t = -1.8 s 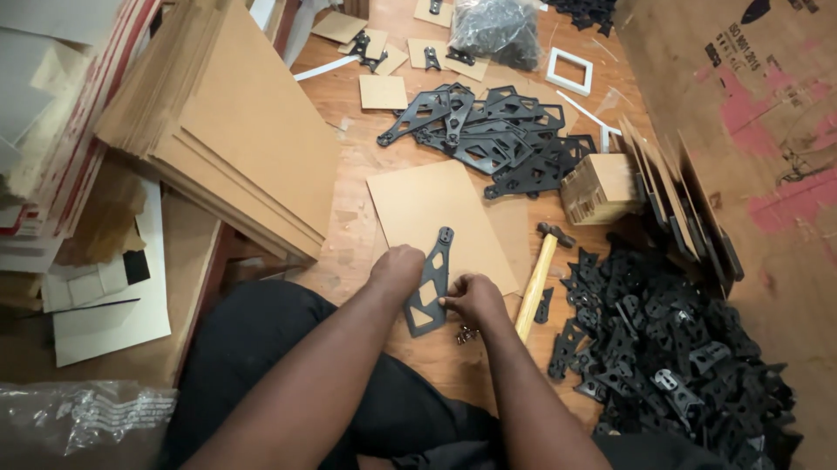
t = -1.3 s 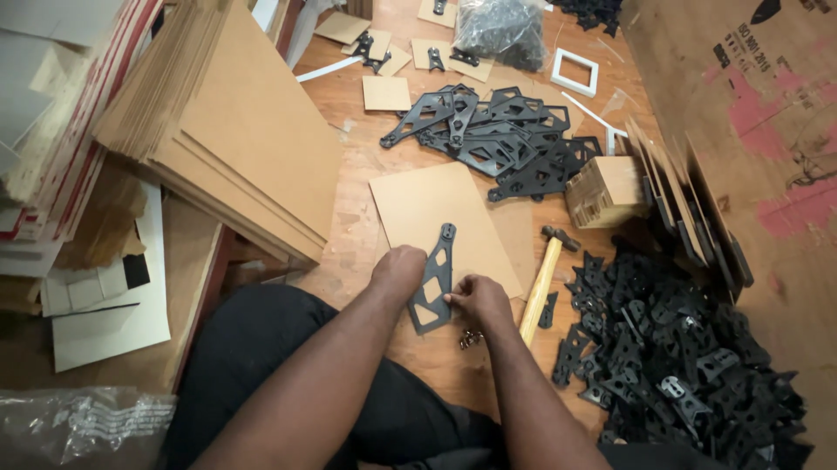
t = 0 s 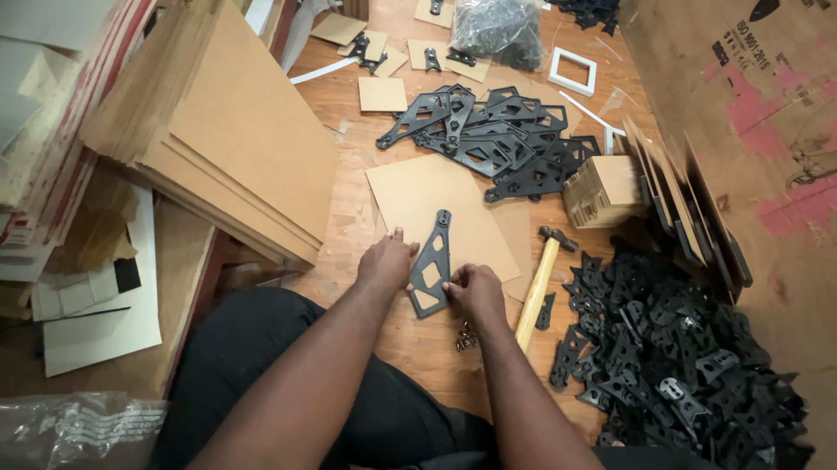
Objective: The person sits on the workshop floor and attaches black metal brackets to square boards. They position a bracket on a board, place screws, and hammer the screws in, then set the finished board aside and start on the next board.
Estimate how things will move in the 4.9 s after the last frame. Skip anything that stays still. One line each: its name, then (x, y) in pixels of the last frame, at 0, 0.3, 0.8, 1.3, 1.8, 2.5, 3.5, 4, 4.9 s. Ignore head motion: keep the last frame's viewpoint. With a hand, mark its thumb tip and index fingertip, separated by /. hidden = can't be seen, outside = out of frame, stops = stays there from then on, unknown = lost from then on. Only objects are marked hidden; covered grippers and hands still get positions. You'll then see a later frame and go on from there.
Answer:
left hand: (404, 288)/(417, 245) (402, 281)/(418, 244) (404, 272)/(416, 243) (403, 290)/(417, 239) (397, 285)/(418, 240) (399, 289)/(417, 240) (420, 270)/(436, 243) (433, 283)/(429, 254) (432, 281)/(435, 276)
right hand: (445, 286)/(457, 282) (445, 284)/(457, 283) (445, 283)/(457, 284) (443, 289)/(455, 288) (443, 291)/(456, 290) (442, 291)/(455, 291) (440, 288)/(454, 278) (441, 292)/(450, 286) (472, 289)/(478, 288)

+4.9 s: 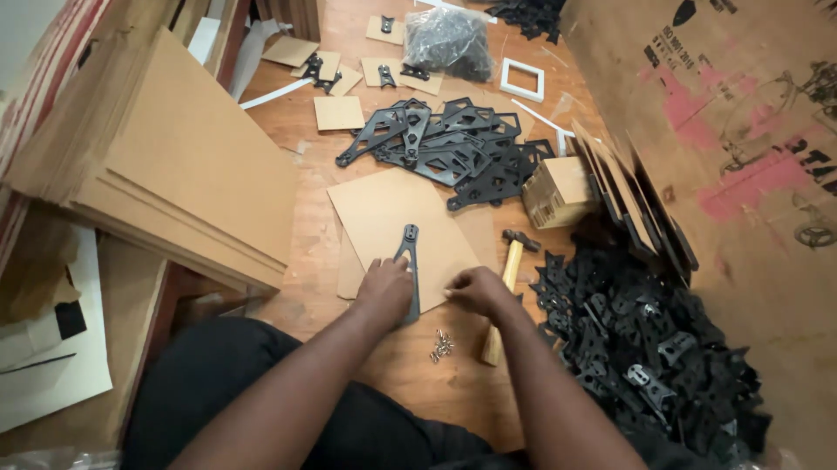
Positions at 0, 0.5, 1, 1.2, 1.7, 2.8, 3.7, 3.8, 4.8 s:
black triangular bracket: (409, 268) (408, 261) (406, 253) (404, 249) (403, 244) (401, 249) (398, 253) (398, 253) (403, 259)
small silver screw: hidden (445, 342) (444, 294) (436, 271) (435, 242) (406, 218) (403, 215) (403, 215) (401, 226)
right hand: (444, 297)/(450, 295) (459, 343)/(451, 337) (454, 291)/(456, 283) (449, 271)/(450, 263) (440, 245)/(440, 252) (417, 220)/(420, 211) (412, 221)/(413, 213) (412, 221)/(412, 214) (508, 255)/(512, 268)

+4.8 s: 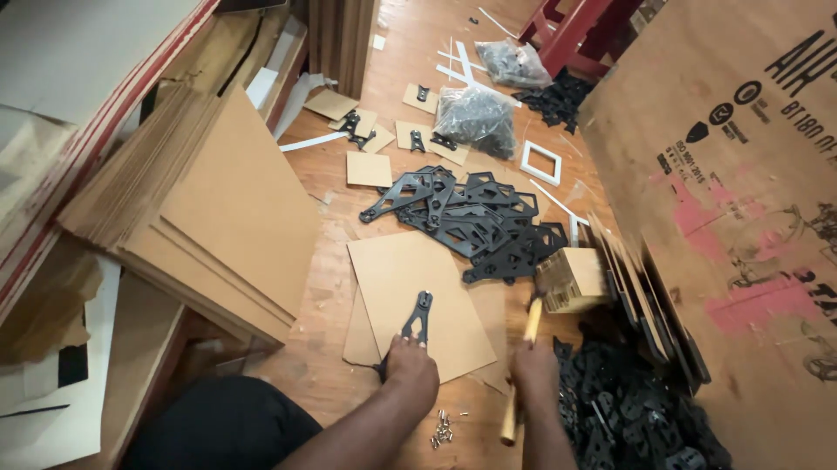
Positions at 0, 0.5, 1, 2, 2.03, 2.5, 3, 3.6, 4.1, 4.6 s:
wooden-handled hammer: (527, 346) (461, 328) (468, 319) (473, 287) (478, 284) (509, 335) (503, 345) (503, 345) (503, 345) (499, 365)
small silver screw: hidden hidden hidden (464, 411) (464, 411) (464, 411) (470, 415) (434, 294) (428, 295) (424, 300)
left hand: (425, 370)/(420, 348) (425, 369)/(420, 357) (424, 376)/(421, 360) (423, 373)/(421, 365) (424, 372)/(421, 364) (424, 370)/(421, 370) (425, 366)/(423, 360) (428, 366)/(423, 356) (430, 375)/(424, 353) (426, 372)/(420, 358)
right hand: (524, 337)/(526, 351) (464, 326)/(461, 333) (470, 316)/(463, 325) (473, 294)/(465, 308) (477, 297)/(467, 308) (505, 348)/(516, 357) (474, 404)/(475, 401) (435, 296)/(435, 298) (427, 301)/(434, 303) (490, 377)/(513, 378)

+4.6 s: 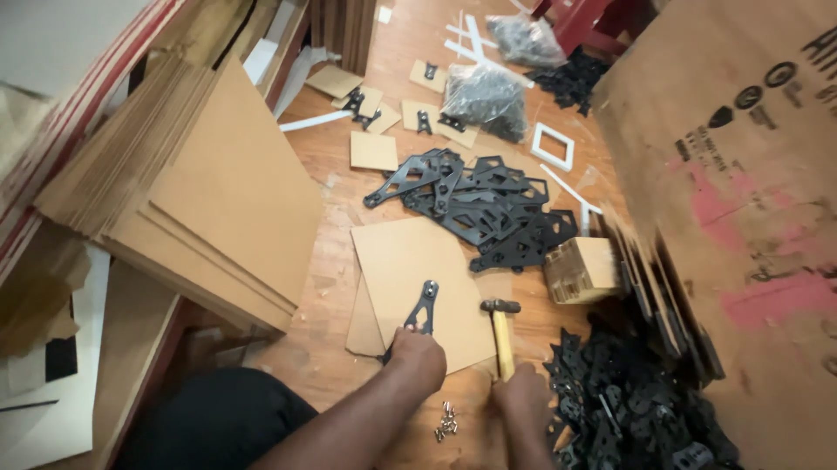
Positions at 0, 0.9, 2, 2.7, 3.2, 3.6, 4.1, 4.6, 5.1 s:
tan rectangular board: (424, 292) (424, 292) (424, 292) (424, 292) (417, 293) (413, 290) (429, 296) (437, 293) (500, 245)
black triangular bracket: (422, 315) (420, 314) (421, 321) (420, 313) (404, 336) (394, 331) (417, 327) (430, 322) (508, 296)
wooden-handled hammer: (505, 355) (542, 278) (445, 329) (530, 335) (556, 419) stops
left hand: (429, 362)/(424, 348) (426, 362)/(421, 348) (427, 367)/(423, 356) (425, 360)/(422, 354) (368, 365)/(368, 353) (356, 364)/(357, 349) (350, 363)/(360, 339) (370, 343)/(371, 320) (340, 332)/(340, 310)
right hand: (496, 369)/(519, 370) (523, 317)/(528, 303) (458, 344)/(461, 328) (526, 349)/(534, 340) (473, 345)/(483, 334) (431, 344)/(429, 345) (437, 345)/(432, 341) (454, 340)/(447, 340) (543, 320)/(549, 299)

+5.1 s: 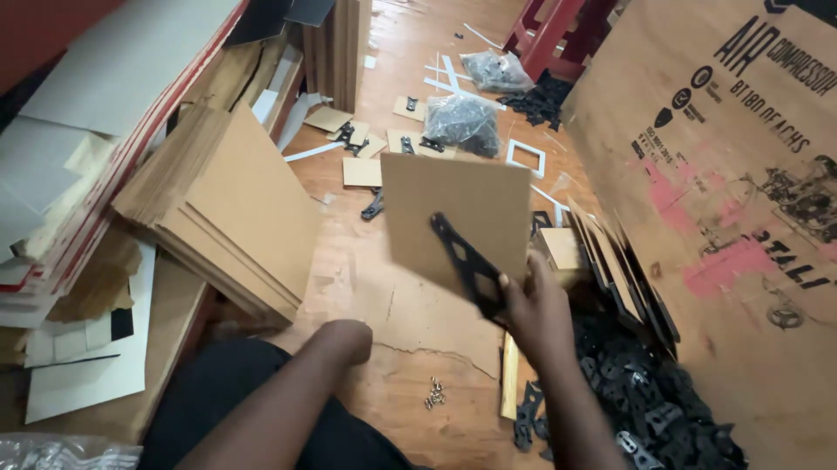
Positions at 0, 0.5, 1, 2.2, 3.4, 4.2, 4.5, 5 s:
tan rectangular board: (456, 225) (403, 305) (392, 299) (392, 299) (392, 299) (396, 290) (428, 280) (424, 360)
black triangular bracket: (471, 269) (451, 359) (451, 359) (451, 359) (451, 359) (449, 343) (503, 300) (493, 281)
wooden-handled hammer: (509, 368) (509, 368) (507, 330) (431, 284) (479, 327) (513, 402) stops
left hand: (343, 331)/(342, 313) (345, 324)/(348, 320) (385, 362)/(398, 327) (399, 345)/(395, 328) (380, 356)/(398, 324) (385, 359)/(395, 315) (416, 309)/(416, 270) (481, 315)/(474, 277)
right hand: (494, 279)/(499, 263) (474, 352)/(473, 336) (504, 352)/(518, 356) (447, 326)/(454, 337) (466, 350)/(469, 337) (431, 359)/(441, 339) (492, 313)/(494, 303) (510, 299)/(499, 285)

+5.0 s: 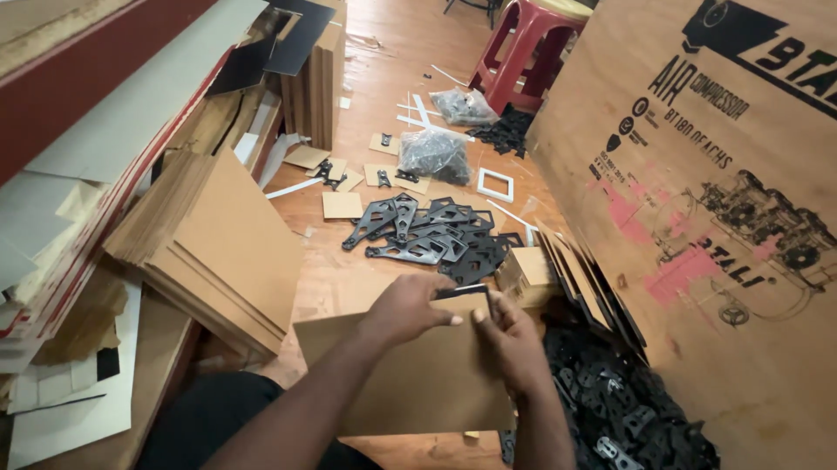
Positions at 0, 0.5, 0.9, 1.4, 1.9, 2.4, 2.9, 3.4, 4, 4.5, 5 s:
tan rectangular board: (408, 366) (403, 371) (403, 371) (418, 352) (495, 220) (607, 291) (595, 285) (601, 280) stops
black triangular bracket: (468, 290) (466, 293) (467, 292) (465, 268) (538, 272) hidden hidden hidden hidden hidden hidden
tan rectangular board: (237, 239) (237, 239) (237, 239) (237, 239) (237, 239) (237, 239) (237, 239) (215, 257) (330, 278) (378, 308) (394, 311)
left hand: (459, 321)/(451, 286) (444, 320)/(452, 296) (447, 321)/(449, 295) (452, 305)/(454, 283) (504, 318)/(530, 300) (217, 258)/(227, 217) (147, 235)/(114, 209) (164, 241)/(136, 216) (242, 179)/(239, 184) (340, 305)/(339, 283) (356, 335)/(375, 308)
right hand: (484, 305)/(474, 293) (461, 312)/(460, 311) (463, 312)/(459, 305) (550, 294)/(534, 298) (562, 313)/(546, 307) (672, 337)/(657, 330) (690, 350)/(685, 349) (633, 317)/(626, 310) (529, 319)/(515, 322) (436, 327)/(435, 329) (454, 259)/(451, 241)

